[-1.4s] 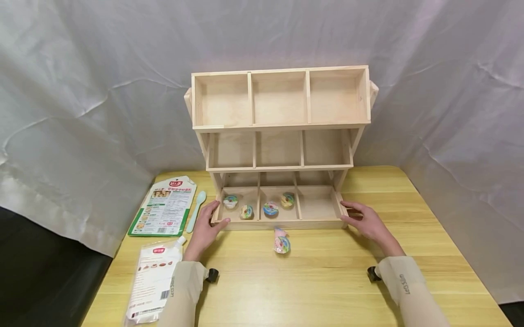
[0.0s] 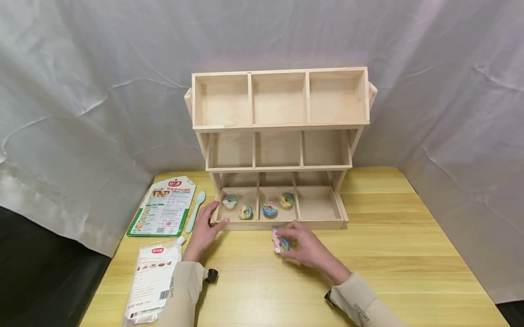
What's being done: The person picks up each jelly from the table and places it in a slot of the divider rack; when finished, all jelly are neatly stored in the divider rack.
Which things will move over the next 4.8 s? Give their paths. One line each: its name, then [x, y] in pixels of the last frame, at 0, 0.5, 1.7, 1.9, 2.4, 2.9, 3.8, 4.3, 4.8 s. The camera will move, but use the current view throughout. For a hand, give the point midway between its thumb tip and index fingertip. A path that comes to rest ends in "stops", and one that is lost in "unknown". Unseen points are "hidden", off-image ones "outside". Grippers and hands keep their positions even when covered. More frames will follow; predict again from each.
pink jelly cup with colorful lid: [280, 244] [281, 246] [288, 231] [291, 225] [304, 208] [310, 198] stops
right hand: [280, 244] [279, 246] [287, 232] [291, 226] [304, 209] [310, 199] stops

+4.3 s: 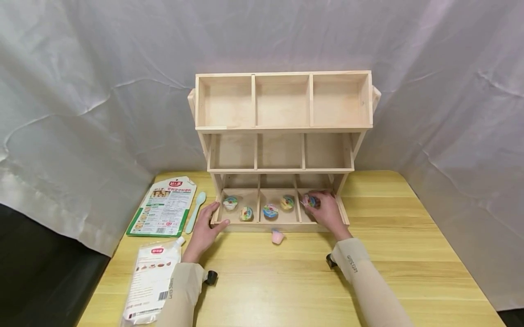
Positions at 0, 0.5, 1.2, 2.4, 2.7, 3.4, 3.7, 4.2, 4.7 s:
right hand: [309, 201] [308, 202] [308, 201] [287, 230] [279, 238] [277, 248] [277, 248] [276, 249] [278, 244]

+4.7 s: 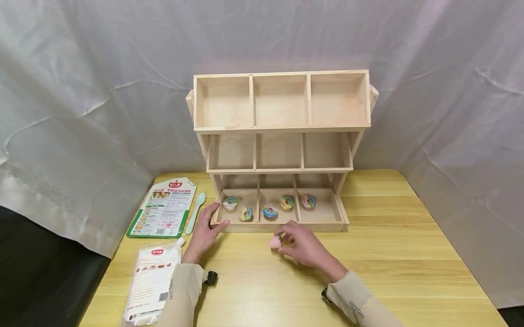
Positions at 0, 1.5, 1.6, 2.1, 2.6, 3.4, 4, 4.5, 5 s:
pink jelly cup with colorful lid: [277, 242] [301, 217] [305, 215] [321, 207] stops
right hand: [278, 244] [303, 219] [306, 216] [322, 208] [327, 208] [326, 208] stops

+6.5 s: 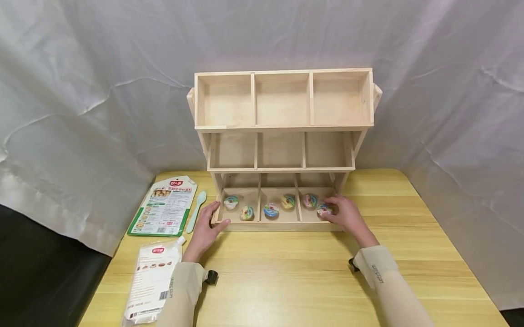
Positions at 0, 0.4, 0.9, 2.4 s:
right hand: [324, 208] [325, 209] [327, 211] [337, 197]

